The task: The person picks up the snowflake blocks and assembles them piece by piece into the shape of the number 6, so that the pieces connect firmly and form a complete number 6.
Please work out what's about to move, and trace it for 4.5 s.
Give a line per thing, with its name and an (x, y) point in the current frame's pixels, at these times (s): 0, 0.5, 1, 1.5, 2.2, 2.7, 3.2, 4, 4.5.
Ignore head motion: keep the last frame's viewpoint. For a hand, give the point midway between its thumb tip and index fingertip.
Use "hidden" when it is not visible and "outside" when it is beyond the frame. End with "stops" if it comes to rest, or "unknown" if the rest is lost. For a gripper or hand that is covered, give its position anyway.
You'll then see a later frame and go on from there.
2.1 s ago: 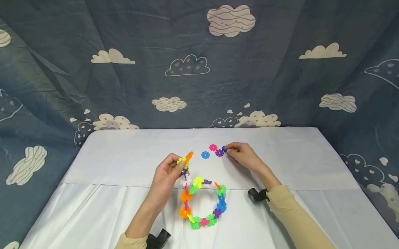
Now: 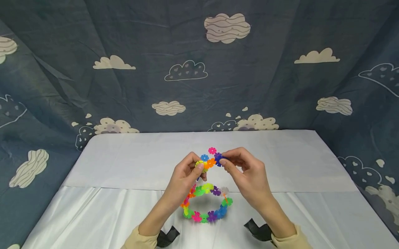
multicolored snowflake block assembly: (207, 188) (204, 183) (205, 183) (204, 181) (196, 179) (197, 180) (200, 179) stops
dark blue snowflake block: (219, 159) (216, 157) (216, 155) (212, 147) (199, 147) (198, 147) (197, 145) (198, 145) (202, 147)
purple snowflake block: (218, 156) (218, 156) (218, 156) (218, 156) (218, 156) (218, 156) (218, 155) (219, 155) (221, 147)
left hand: (209, 166) (209, 162) (209, 160) (205, 152) (203, 148) (202, 148) (200, 146) (201, 146) (205, 147)
right hand: (226, 160) (221, 156) (220, 154) (218, 143) (219, 145) (224, 152) (223, 156) (226, 155) (226, 145)

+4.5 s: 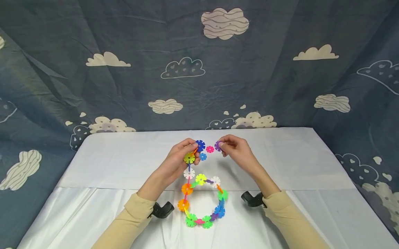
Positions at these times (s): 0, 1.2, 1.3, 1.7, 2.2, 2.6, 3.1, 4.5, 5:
multicolored snowflake block assembly: (201, 179) (203, 179) (203, 178) (199, 177) (199, 177) (200, 176) (201, 177) (199, 181) (190, 179)
dark blue snowflake block: (199, 146) (208, 149) (208, 147) (199, 144) (194, 144) (194, 144) (196, 147) (196, 150) (187, 147)
purple snowflake block: (219, 146) (215, 150) (214, 148) (208, 145) (203, 143) (205, 144) (207, 148) (208, 152) (200, 152)
pink snowflake block: (210, 149) (210, 149) (210, 149) (210, 149) (210, 149) (211, 152) (220, 147) (216, 151) (203, 148)
left hand: (203, 146) (212, 152) (213, 149) (206, 144) (201, 143) (202, 144) (204, 147) (209, 148) (205, 149)
right hand: (224, 144) (218, 145) (220, 143) (221, 143) (215, 148) (216, 149) (223, 147) (218, 151) (212, 148)

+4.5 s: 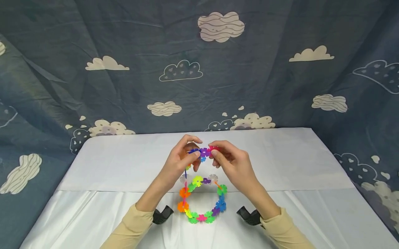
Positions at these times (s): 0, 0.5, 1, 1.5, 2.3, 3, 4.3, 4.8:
multicolored snowflake block assembly: (198, 182) (189, 180) (187, 182) (186, 183) (189, 184) (188, 185) (187, 182) (193, 179)
dark blue snowflake block: (195, 151) (185, 149) (179, 150) (177, 150) (182, 155) hidden (181, 154) (187, 151)
purple snowflake block: (206, 153) (199, 153) (192, 154) (186, 154) hidden hidden (189, 152) (193, 150)
pink snowflake block: (213, 151) (201, 149) (195, 150) (194, 148) (201, 154) (202, 156) (196, 150) (200, 149)
light blue snowflake block: (203, 159) (203, 159) (201, 158) (206, 158) (212, 154) (209, 156) (204, 149) (208, 148)
left hand: (207, 149) (204, 150) (199, 149) (197, 149) (203, 154) (205, 160) (194, 148) (194, 150)
right hand: (216, 151) (210, 149) (208, 155) (212, 157) (217, 150) (215, 152) (214, 180) (221, 182)

